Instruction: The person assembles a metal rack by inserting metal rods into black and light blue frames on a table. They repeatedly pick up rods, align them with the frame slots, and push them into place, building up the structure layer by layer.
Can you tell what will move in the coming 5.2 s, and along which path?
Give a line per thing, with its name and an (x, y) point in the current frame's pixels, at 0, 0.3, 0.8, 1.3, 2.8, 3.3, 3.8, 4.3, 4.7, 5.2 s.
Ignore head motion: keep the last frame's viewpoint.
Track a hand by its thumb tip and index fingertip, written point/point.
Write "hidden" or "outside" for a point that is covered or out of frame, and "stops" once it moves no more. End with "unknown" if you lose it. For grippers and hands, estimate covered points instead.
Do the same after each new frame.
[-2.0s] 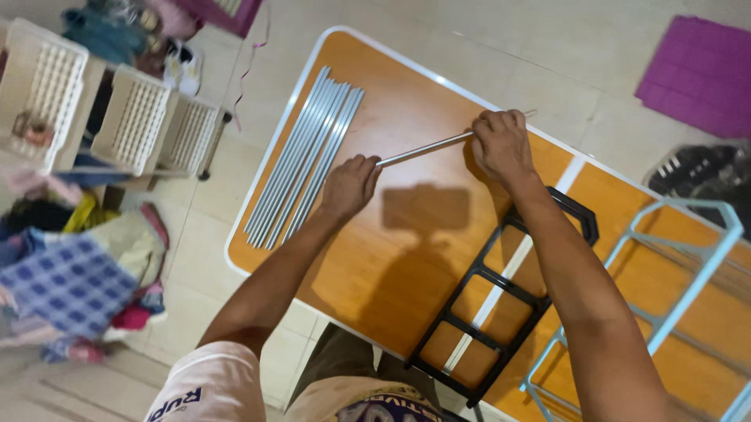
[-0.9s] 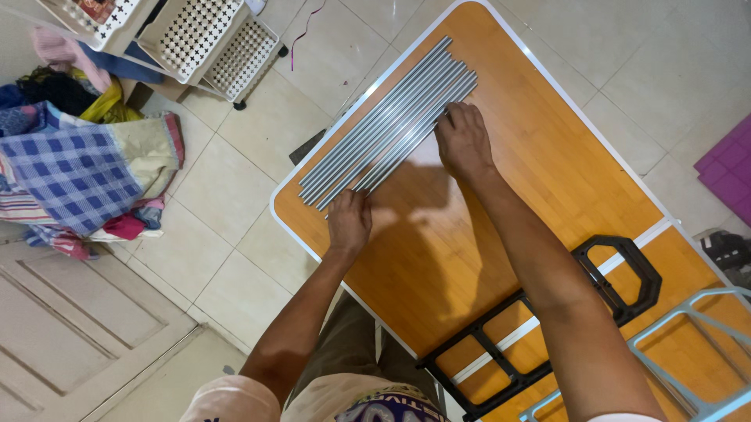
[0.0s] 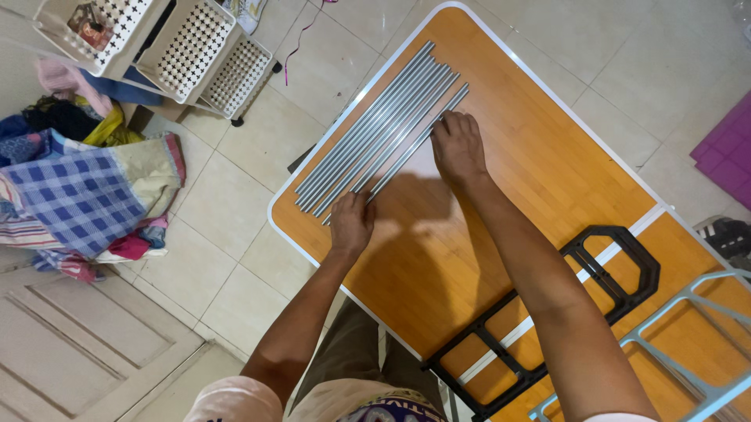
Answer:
silver metal rod: (411, 150) (412, 153) (410, 178) (410, 178) (410, 178) (410, 178) (410, 178) hidden hidden hidden
black plastic side frame: (540, 319) (540, 319) (540, 319) (540, 319) (531, 298) (500, 256) (468, 229) (460, 216) stops
left hand: (372, 203)/(370, 192) (377, 200)/(374, 188) (431, 199)/(416, 167) (505, 278)/(505, 240) (490, 284)/(484, 279) (455, 248)/(452, 242) (422, 220)/(419, 216) (413, 206)/(411, 200) (414, 203)/(415, 189) (417, 203)/(417, 187)
right hand: (434, 138)/(437, 128) (437, 140)/(440, 130) (515, 195)/(533, 184) (585, 332)/(604, 332) (542, 330)/(552, 326) (517, 288)/(531, 280) (483, 262)/(496, 252) (472, 250)/(485, 243) stops

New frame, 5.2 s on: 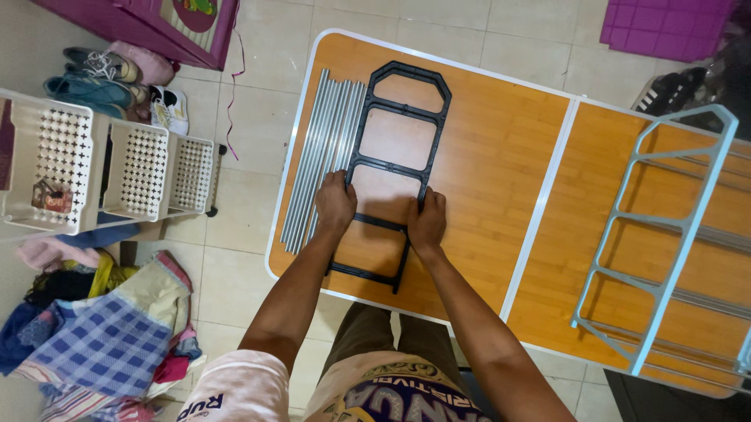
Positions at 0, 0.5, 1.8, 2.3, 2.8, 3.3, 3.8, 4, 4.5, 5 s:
black plastic side frame: (387, 172) (385, 191) stops
light blue rack with metal rods: (686, 256) (686, 256) (686, 256) (686, 256) (686, 256) (686, 256) (689, 274) (682, 271) (638, 244) (621, 231)
left hand: (350, 186)/(343, 173) (374, 200)/(361, 184) (536, 259)/(532, 236) (586, 297)/(587, 273) (686, 363)/(689, 337) (709, 370)/(710, 343) (625, 297)/(608, 262) (600, 286)/(593, 261) (544, 249)/(543, 225) (531, 235)/(524, 212)
right hand: (413, 198)/(427, 186) (451, 205)/(469, 192) (639, 311)/(683, 306) (698, 376)/(738, 383) outside outside outside outside outside (744, 325)/(742, 312)

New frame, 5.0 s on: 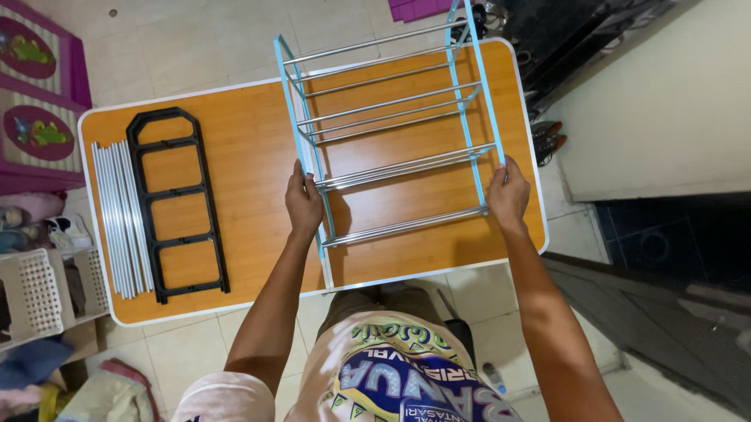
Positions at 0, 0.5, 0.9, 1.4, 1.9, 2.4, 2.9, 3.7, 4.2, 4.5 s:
left hand: (309, 175)/(297, 159) (304, 172)/(293, 156) (302, 172)/(290, 157) (340, 175)/(319, 161) (478, 199)/(474, 181) (503, 207)/(496, 207) (499, 207)/(495, 209) (497, 211)/(490, 214) (501, 215)/(496, 208) (486, 204)/(475, 191)
right hand: (500, 165)/(499, 156) (496, 165)/(496, 158) (496, 167)/(494, 159) (503, 164)/(495, 160) (515, 162)/(498, 167) (502, 161)/(487, 170) (496, 161)/(481, 170) (496, 164)/(483, 175) (493, 165)/(480, 176) (498, 164)/(488, 170)

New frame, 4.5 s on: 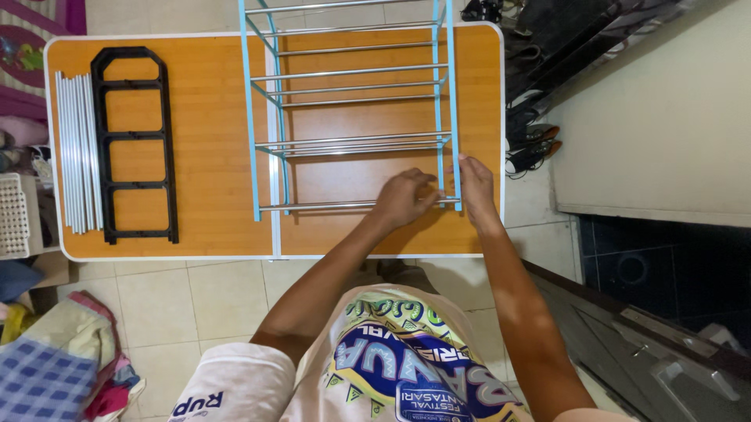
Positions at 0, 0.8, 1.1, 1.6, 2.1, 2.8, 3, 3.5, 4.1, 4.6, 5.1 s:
light blue rack with metal rods: (354, 105) (327, 111) (323, 115) (321, 113) (311, 110) (285, 114) (268, 134) stops
silver metal rod: (358, 204) (358, 204) (358, 204) (363, 203) (363, 203) (368, 198) (373, 197) (371, 193) (339, 184) (335, 182) (310, 181)
left hand: (441, 195)/(433, 181) (238, 181)/(229, 175) (237, 192)/(248, 194) (250, 190)/(261, 204) (253, 189)/(260, 207) (245, 188)/(251, 192) (247, 193)/(245, 182) (258, 201)/(259, 193) (230, 193)/(228, 184) (280, 194)/(269, 176) (251, 201)/(240, 203)
right hand: (462, 156)/(453, 161) (348, 177)/(354, 160) (299, 195)/(304, 179) (256, 215)/(264, 212) (256, 213)/(260, 213) (271, 208)/(271, 206) (277, 204)/(275, 200) (284, 200)/(288, 198) (359, 190)/(374, 185) (351, 190)/(366, 187) (332, 179)/(340, 171)

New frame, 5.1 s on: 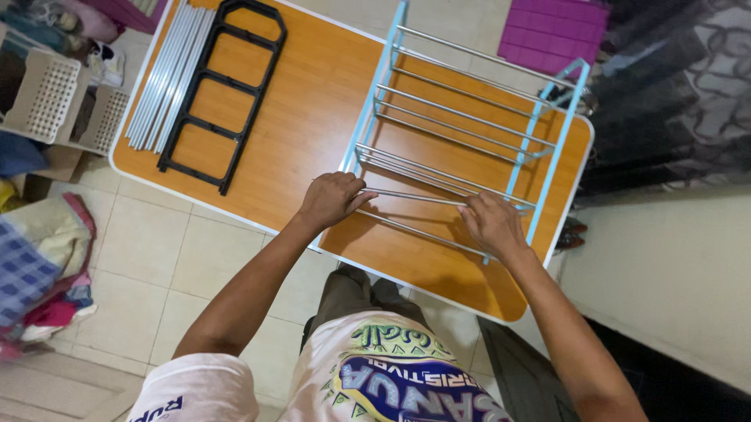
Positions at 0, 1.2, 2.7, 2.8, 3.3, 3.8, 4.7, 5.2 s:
light blue rack with metal rods: (461, 141) (461, 141) (461, 141) (461, 141) (461, 141) (461, 141) (515, 161) (519, 159)
silver metal rod: (420, 197) (305, 152) (301, 141) (292, 124) stops
silver metal rod: (417, 233) (417, 233) (417, 233) (417, 233) (417, 233) (417, 233) (470, 243) (461, 241)
left hand: (374, 195)/(358, 192) (269, 206)/(269, 200) (275, 200)/(269, 193) (276, 197)/(268, 188) (320, 189)/(310, 172) (429, 210)/(429, 189) (519, 264)/(521, 248) (551, 278)/(543, 270)
right hand: (459, 208)/(468, 205) (305, 124)/(306, 116) (295, 128)/(305, 122) (294, 127)/(303, 116) (371, 160)/(381, 142) (502, 213)/(516, 200) (576, 249)/(553, 262) (588, 254)/(561, 266)

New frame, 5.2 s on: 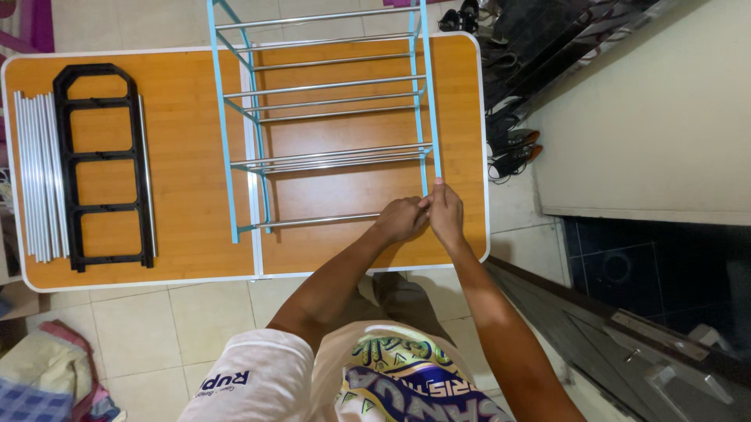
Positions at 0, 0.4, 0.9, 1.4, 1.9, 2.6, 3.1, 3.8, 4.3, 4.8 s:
light blue rack with metal rods: (332, 121) (334, 122) (331, 122) (331, 119) (330, 127) (330, 127) (329, 129) (304, 131) (290, 134) (277, 143)
silver metal rod: (340, 218) (342, 218) (341, 218) (342, 219) (337, 224) (337, 224) (342, 228) (346, 223) (345, 223) (357, 220)
left hand: (429, 215)/(423, 210) (430, 214)/(426, 211) (431, 217)/(417, 222) (426, 221)/(419, 217) (384, 214)/(379, 202) (195, 232)/(181, 223) (196, 228)/(211, 238) (190, 229)/(210, 241) (192, 228)/(209, 237) (222, 240)/(214, 217)
right hand: (440, 178)/(429, 200) (441, 179)/(430, 200) (439, 180)/(428, 201) (440, 180)/(428, 198) (423, 185)/(436, 172) (307, 204)/(315, 183) (235, 241)/(241, 230) (236, 247)/(233, 245) (236, 247)/(240, 242) (245, 237)/(243, 232)

